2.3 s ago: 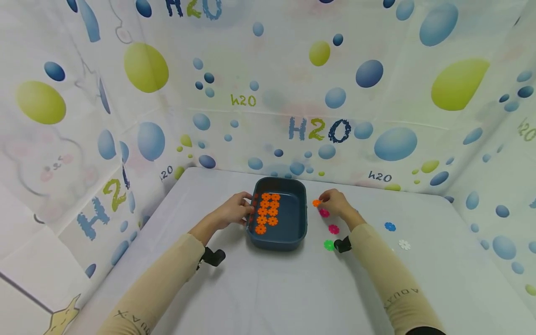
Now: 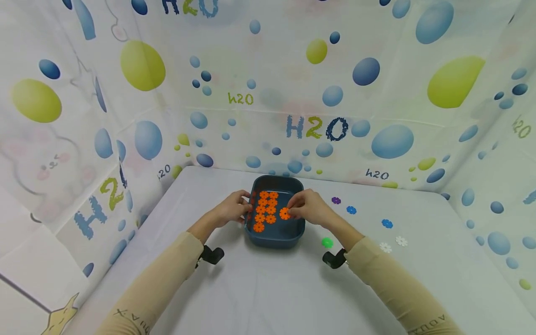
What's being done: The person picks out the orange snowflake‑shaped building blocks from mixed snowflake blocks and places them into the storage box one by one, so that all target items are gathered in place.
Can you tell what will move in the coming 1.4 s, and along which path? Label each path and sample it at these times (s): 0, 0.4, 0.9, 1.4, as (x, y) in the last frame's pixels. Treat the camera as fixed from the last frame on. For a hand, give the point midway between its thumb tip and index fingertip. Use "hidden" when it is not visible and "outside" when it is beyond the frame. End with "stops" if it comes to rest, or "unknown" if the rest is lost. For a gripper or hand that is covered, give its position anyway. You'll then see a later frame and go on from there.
orange snowflake block: (285, 213) (274, 223) (273, 228) hidden
right hand: (281, 211) (269, 219) (265, 224) unknown

